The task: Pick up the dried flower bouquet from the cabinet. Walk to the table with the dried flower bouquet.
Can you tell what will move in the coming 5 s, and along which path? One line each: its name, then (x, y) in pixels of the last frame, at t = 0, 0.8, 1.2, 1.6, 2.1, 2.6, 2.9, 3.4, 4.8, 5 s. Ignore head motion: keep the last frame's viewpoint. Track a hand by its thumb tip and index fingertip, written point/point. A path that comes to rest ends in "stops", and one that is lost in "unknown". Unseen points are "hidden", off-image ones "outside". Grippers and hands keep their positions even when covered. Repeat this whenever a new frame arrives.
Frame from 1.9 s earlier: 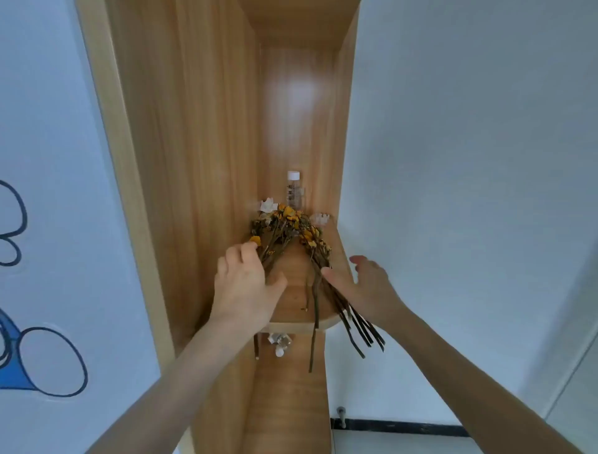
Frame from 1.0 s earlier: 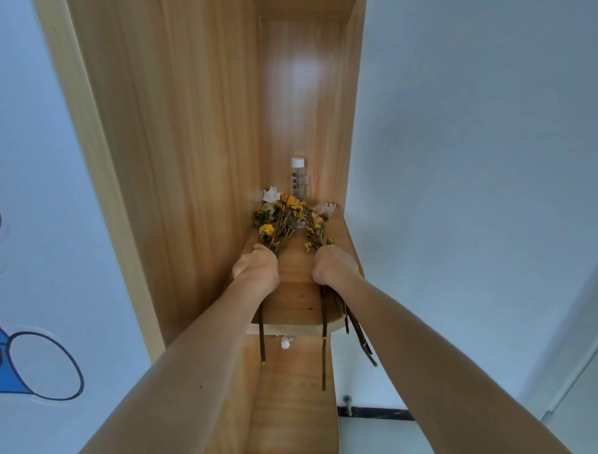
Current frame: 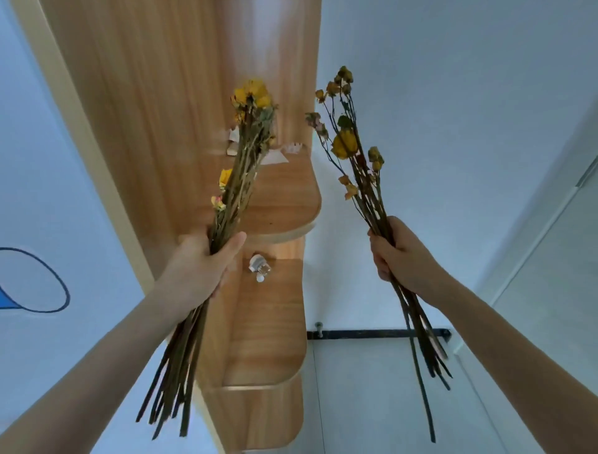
thick bunch of dried yellow roses: (217, 248) outside outside outside outside hidden hidden hidden hidden hidden
thin bunch of dried roses and buds: (381, 229) outside outside outside outside hidden hidden hidden hidden hidden
left hand: (243, 232)/(224, 255) outside outside outside outside unknown
right hand: (370, 236)/(369, 239) outside outside outside outside unknown

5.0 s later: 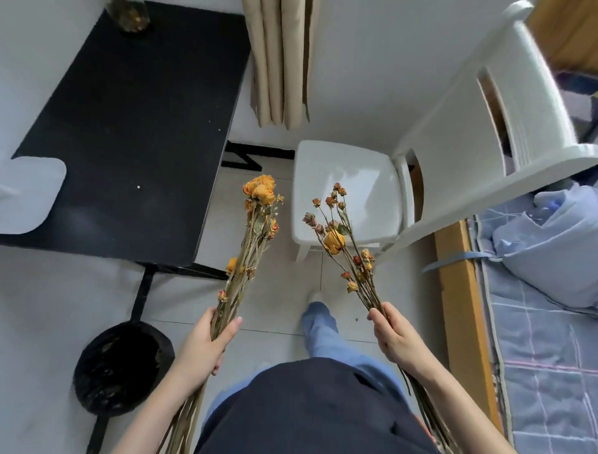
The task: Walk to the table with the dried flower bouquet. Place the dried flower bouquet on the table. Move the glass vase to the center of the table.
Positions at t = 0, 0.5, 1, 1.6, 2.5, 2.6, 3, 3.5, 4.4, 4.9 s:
thick bunch of dried yellow roses: (227, 309) (238, 230) (158, 169) (120, 121) (152, 58) (152, 63) (158, 67) (164, 63) stops
thin bunch of dried roses and buds: (375, 304) (372, 206) (288, 136) (215, 76) (169, 51) (170, 58) (173, 65) (178, 62) stops
clear glass vase with petals: (129, 13) (129, 13) (129, 13) (129, 13) (129, 13) (129, 13) (129, 13) (129, 13) outside outside
left hand: (240, 319)/(236, 315) (256, 235)/(250, 248) (174, 166)/(173, 180) (133, 112)/(136, 125) (157, 51)/(159, 62) (158, 57)/(159, 71) (154, 53)/(157, 80) (144, 62)/(140, 63) outside outside
right hand: (368, 308)/(370, 322) (369, 206)/(373, 220) (279, 131)/(288, 144) (201, 70)/(209, 83) (162, 44)/(166, 51) (163, 52)/(168, 58) (160, 57)/(169, 63) (155, 37)/(161, 46) outside outside

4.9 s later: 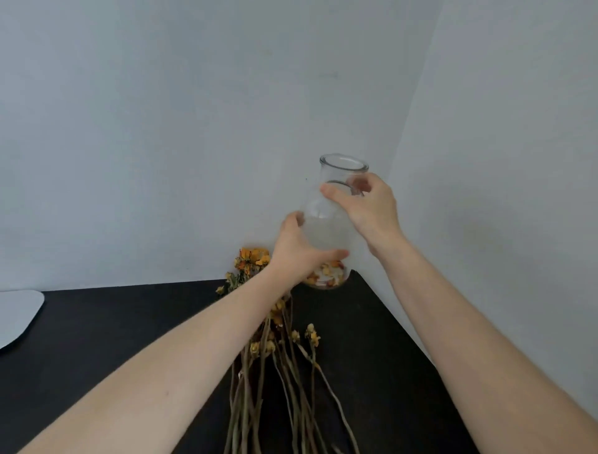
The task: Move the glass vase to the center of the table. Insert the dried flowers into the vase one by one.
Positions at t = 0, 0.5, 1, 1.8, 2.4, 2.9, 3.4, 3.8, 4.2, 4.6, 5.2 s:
clear glass vase with petals: (332, 225) (132, 300) (50, 428) (53, 421) (46, 431) stops
short-stemmed yellow dried rose: hidden hidden hidden hidden (231, 383) (231, 383) (227, 378) (204, 392) (195, 403) (192, 404) (202, 412)
branched dried stem with pale buds: hidden hidden hidden hidden hidden hidden hidden hidden hidden (243, 366) (278, 347)
left hand: (348, 249)/(304, 211) (164, 354)/(100, 275) outside/(38, 383) outside/(48, 376) outside (244, 349)/(235, 356) (244, 347)/(247, 370) (236, 340)/(229, 381) (240, 354)/(235, 384) (244, 357)/(248, 374) (224, 399)/(206, 404)
right hand: (321, 182)/(345, 175) (66, 233)/(148, 203) outside/(67, 322) outside/(75, 319) (260, 329)/(263, 318) (276, 344)/(278, 347) (264, 348)/(266, 370) (259, 342)/(259, 361) (271, 344)/(271, 359) (227, 348)/(237, 371) (264, 336)/(258, 348)

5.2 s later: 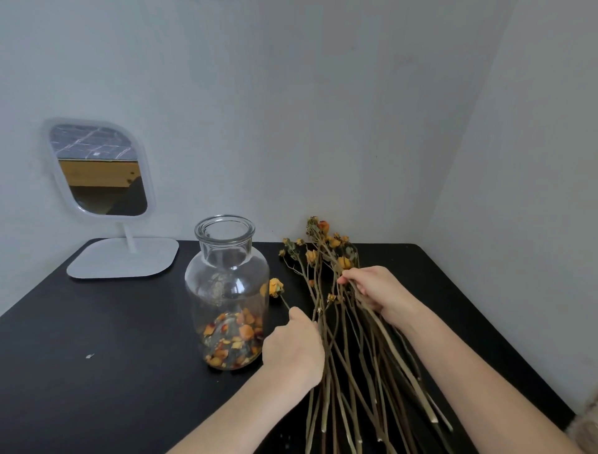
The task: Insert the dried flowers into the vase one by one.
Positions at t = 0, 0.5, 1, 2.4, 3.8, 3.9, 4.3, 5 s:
short-stemmed yellow dried rose: (297, 323) (310, 322) (312, 289) (206, 188) (222, 251) stops
branched dried stem with pale buds: (353, 286) (368, 278) (369, 277) (315, 18) (207, 193) (213, 191) (211, 193) (225, 183)
left hand: (314, 315)/(299, 319) (313, 318)/(309, 338) (314, 285)/(313, 297) (206, 177)/(213, 185) (262, 257)/(231, 232) (265, 253)/(231, 229) (266, 253)/(230, 227) (318, 317)/(310, 315)
right hand: (342, 277)/(337, 285) (359, 258)/(354, 266) (359, 256)/(352, 268) (331, 52)/(314, 62) (240, 191)/(241, 200) (231, 186)/(238, 195) (225, 188)/(228, 197) (343, 292)/(343, 293)

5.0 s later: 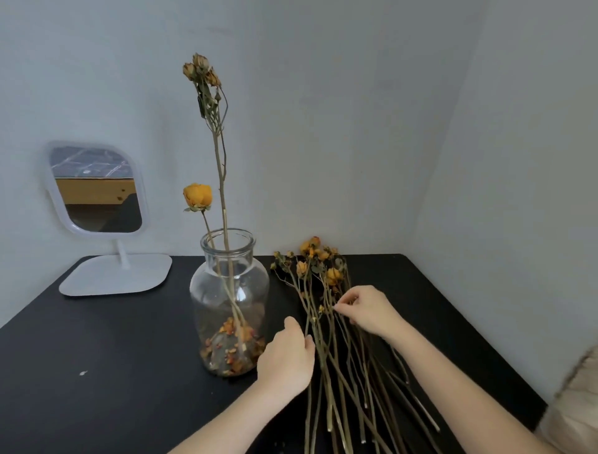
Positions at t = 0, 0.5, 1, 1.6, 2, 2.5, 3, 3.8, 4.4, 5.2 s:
long-stemmed orange dried rosebud: (307, 328) (304, 318) (295, 302) (293, 285) (224, 127) (196, 48) (249, 179) (262, 204) stops
large golden dried rose: hidden (321, 323) (327, 307) (349, 286) (339, 236) (318, 220) (315, 228) (333, 214) (347, 136) (277, 201)
left hand: (309, 326)/(302, 325) (303, 313)/(300, 327) (295, 301)/(292, 319) (293, 286)/(295, 299) (223, 145)/(237, 171) (200, 78)/(221, 100) (240, 198)/(241, 212) (222, 244)/(194, 238) (265, 270)/(243, 242) (275, 264)/(246, 242)
right hand: (333, 301)/(333, 303) (309, 314)/(323, 327) (320, 302)/(330, 312) (335, 272)/(330, 284) (330, 212)/(322, 220) (313, 184)/(302, 192) (309, 195)/(299, 202) (337, 183)/(325, 188) (345, 130)/(333, 135) (259, 201)/(261, 210)

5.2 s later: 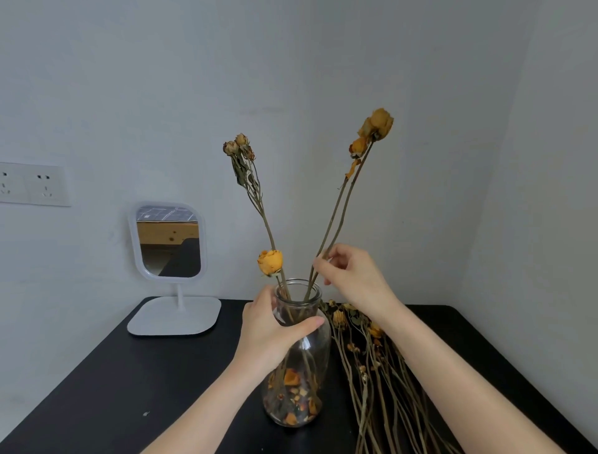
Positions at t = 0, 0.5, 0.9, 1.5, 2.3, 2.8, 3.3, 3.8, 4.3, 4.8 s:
medium yellow dried rose: hidden hidden hidden (353, 378) (357, 390) (359, 389) (363, 389) (358, 394) (360, 395) (375, 368)
dried stem with tiny bud: hidden hidden hidden hidden (367, 409) (370, 398) (388, 397) (400, 393) (403, 387) (420, 323)
left hand: (327, 318)/(298, 295) (329, 312)/(295, 292) (318, 317)/(304, 296) (300, 342)/(276, 324) (354, 378)/(348, 395) (357, 376)/(353, 387) (362, 372)/(359, 385) (357, 373)/(356, 386) (357, 374)/(356, 391) (376, 350)/(379, 364)
right hand: (312, 257)/(313, 265) (313, 258)/(307, 272) (322, 256)/(313, 270) (324, 260)/(317, 268) (370, 365)/(368, 371) (361, 366)/(376, 391) (374, 363)/(379, 375) (389, 363)/(391, 371) (400, 359)/(398, 370) (421, 292)/(416, 293)

